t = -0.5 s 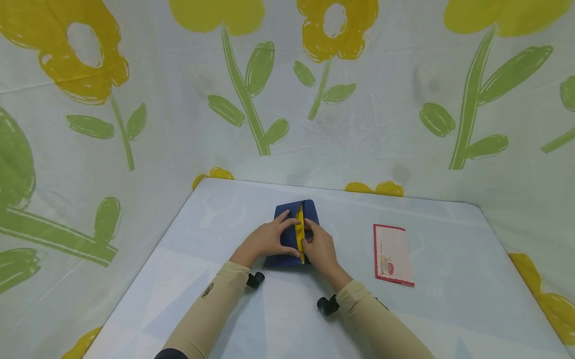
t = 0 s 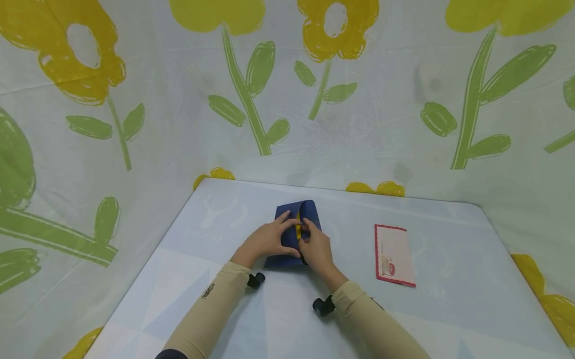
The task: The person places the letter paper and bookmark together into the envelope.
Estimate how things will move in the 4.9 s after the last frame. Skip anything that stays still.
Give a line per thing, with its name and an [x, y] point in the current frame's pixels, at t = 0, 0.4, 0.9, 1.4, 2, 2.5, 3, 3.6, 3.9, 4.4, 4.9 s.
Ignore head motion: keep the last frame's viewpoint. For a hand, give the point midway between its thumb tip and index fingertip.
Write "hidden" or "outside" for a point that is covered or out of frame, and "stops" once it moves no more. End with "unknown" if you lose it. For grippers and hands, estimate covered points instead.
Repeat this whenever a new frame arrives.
right hand: [301, 230] [301, 230] [302, 228] [308, 225] [315, 222] [320, 222] [324, 222] [330, 223] [334, 223] [341, 222] [345, 222]

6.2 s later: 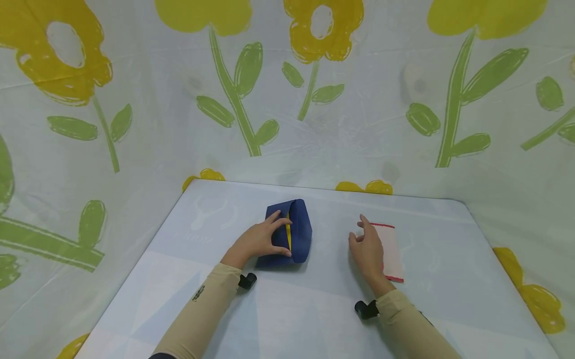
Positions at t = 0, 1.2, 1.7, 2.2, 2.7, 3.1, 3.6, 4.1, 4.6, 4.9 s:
right hand: [354, 225] [377, 229] [385, 231] [392, 236] [396, 239] [397, 241] [393, 243] [391, 242] [393, 239] [393, 236]

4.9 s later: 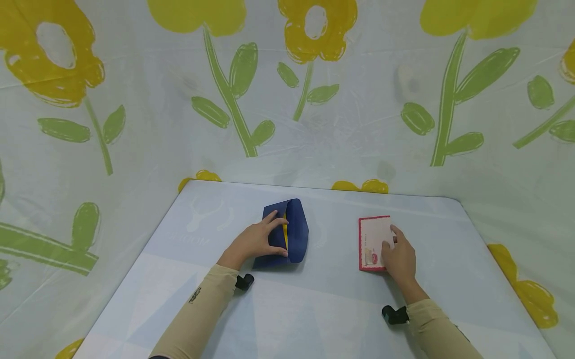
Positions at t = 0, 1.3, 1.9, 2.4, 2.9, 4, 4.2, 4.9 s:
red-bordered letter paper: [376, 242] [373, 236] [368, 235] [365, 233] [360, 233] [350, 233] [349, 233] [342, 231]
right hand: [389, 235] [387, 229] [383, 227] [379, 226] [372, 224] [362, 223] [360, 223] [354, 222]

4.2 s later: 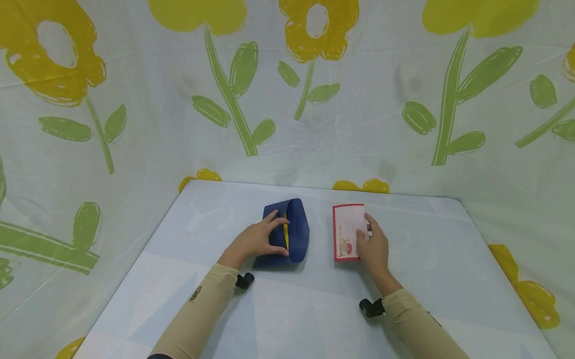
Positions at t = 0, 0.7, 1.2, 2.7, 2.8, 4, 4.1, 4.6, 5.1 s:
red-bordered letter paper: [349, 232] [343, 231] [336, 230] [318, 228] [318, 228] [308, 228] [307, 228] [303, 229] [300, 230]
right hand: [361, 222] [355, 222] [347, 220] [329, 217] [328, 217] [317, 219] [317, 219] [313, 219] [308, 220]

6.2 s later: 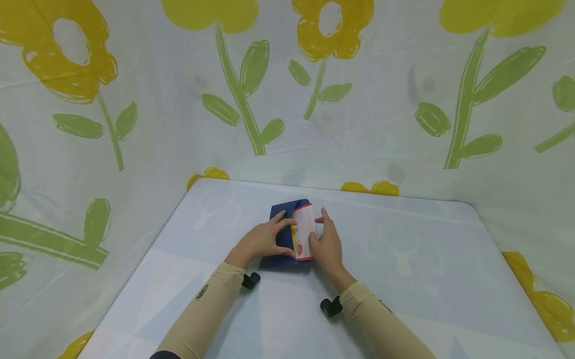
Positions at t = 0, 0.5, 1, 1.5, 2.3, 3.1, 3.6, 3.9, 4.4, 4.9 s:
right hand: [316, 221] [312, 222] [309, 223] [306, 224] [306, 224] [302, 225] [300, 225] [300, 226] [302, 224] [320, 219]

